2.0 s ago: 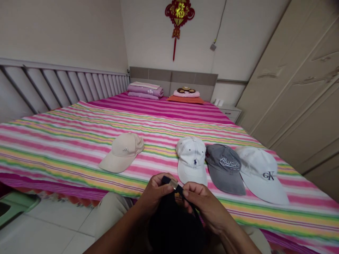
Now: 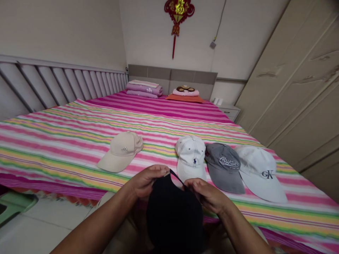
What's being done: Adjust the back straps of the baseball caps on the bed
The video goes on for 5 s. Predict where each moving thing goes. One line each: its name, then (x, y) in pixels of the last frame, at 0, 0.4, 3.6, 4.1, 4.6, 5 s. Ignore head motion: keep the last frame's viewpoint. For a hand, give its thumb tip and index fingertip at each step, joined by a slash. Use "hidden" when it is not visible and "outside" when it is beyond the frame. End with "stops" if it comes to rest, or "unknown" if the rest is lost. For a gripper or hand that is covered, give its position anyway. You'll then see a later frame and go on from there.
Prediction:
navy baseball cap: (174, 217) (177, 200) hidden (164, 171) (155, 158) (159, 150)
left hand: (168, 173)/(167, 177) (144, 175)/(153, 169) unknown
right hand: (191, 184)/(185, 190) (202, 163)/(196, 161) unknown

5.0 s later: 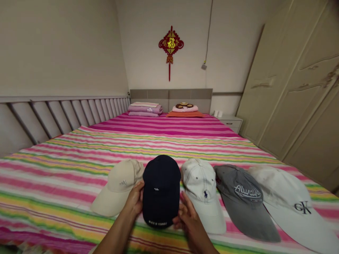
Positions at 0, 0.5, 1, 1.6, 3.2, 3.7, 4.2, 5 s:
navy baseball cap: (161, 190) (166, 182) (165, 187) stops
beige baseball cap: (119, 185) (119, 185) (119, 185) (119, 185) outside outside outside outside
left hand: (148, 183)/(148, 179) (154, 177)/(153, 178) unknown
right hand: (179, 207)/(182, 193) (174, 201)/(179, 186) (176, 213)/(178, 197) (177, 244)/(171, 221) outside unknown

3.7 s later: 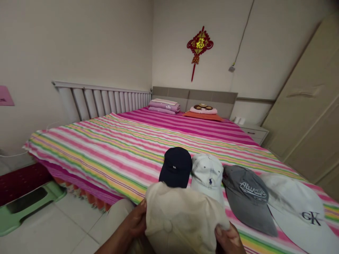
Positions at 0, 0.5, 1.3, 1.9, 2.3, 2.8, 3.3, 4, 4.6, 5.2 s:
beige baseball cap: (183, 219) (191, 239) (200, 250) (204, 253) outside outside outside outside outside outside
left hand: (154, 207)/(162, 198) (169, 202)/(174, 196) (187, 209)/(191, 205) (201, 209)/(200, 208) (216, 217)/(211, 217) (220, 239)/(223, 224) (205, 210)/(205, 208) (202, 207)/(201, 205) (203, 213)/(201, 205) (206, 222)/(204, 210)

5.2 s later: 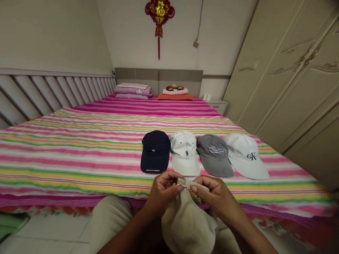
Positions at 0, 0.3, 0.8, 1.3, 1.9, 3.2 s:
left hand: (183, 187)/(181, 178) (186, 190)/(184, 180) (187, 190)/(185, 181) (187, 192)/(186, 184) (183, 193)/(183, 186) (182, 201)/(183, 190)
right hand: (190, 185)/(195, 192) (189, 184)/(195, 192) (191, 183)/(196, 189) (192, 187)/(197, 184) (188, 189)/(192, 195) (191, 195)/(193, 185)

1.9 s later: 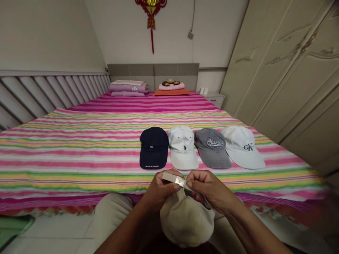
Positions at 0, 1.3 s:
left hand: (180, 186)/(181, 179) (180, 194)/(181, 183)
right hand: (185, 182)/(190, 188) (189, 188)/(190, 178)

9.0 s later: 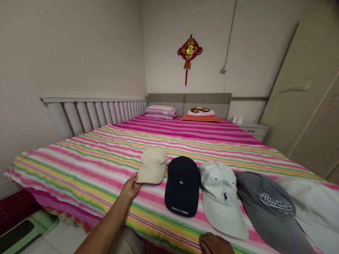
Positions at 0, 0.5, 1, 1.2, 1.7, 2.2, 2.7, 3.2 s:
beige baseball cap: (153, 165) (153, 174) (152, 176) stops
left hand: (140, 177)/(141, 168) (138, 186)/(139, 177) unknown

